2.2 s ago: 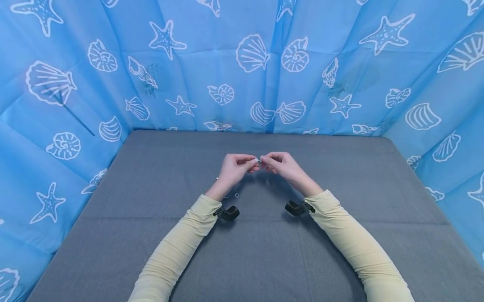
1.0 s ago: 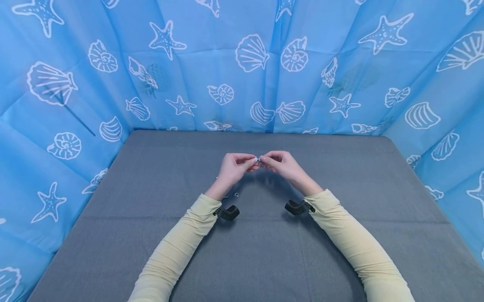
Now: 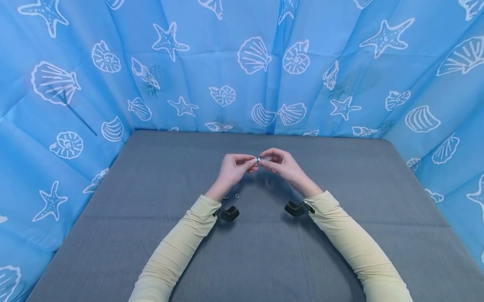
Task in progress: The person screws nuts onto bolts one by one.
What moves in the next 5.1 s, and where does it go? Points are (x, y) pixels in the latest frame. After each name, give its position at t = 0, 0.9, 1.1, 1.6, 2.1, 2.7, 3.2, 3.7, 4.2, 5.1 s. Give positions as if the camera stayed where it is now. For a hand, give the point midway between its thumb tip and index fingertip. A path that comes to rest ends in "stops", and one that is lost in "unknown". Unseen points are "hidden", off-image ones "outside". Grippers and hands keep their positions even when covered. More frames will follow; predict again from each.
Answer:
right hand: (265, 160) (265, 160) (266, 159) (265, 160) (264, 161) (264, 161) (265, 159) (263, 161) (264, 160) (275, 158)

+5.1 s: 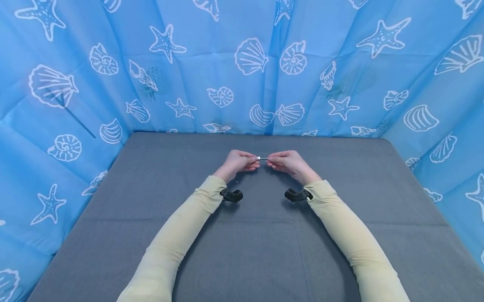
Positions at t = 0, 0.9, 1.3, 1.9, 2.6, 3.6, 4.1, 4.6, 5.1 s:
thin silver bolt: hidden hidden hidden (221, 180) (221, 180) (221, 181) (222, 179) (232, 170) (251, 157)
small silver hex nut: (237, 181) (237, 181) (237, 181) (237, 181) (237, 181) (236, 182) (237, 181) (248, 172) (263, 160)
left hand: (263, 158) (262, 160) (254, 156) (222, 164) (220, 177) (222, 181) (222, 181) (234, 172) (252, 159)
right hand: (273, 158) (273, 161) (274, 158) (253, 168) (241, 179) (241, 183) (243, 182) (253, 173) (267, 161)

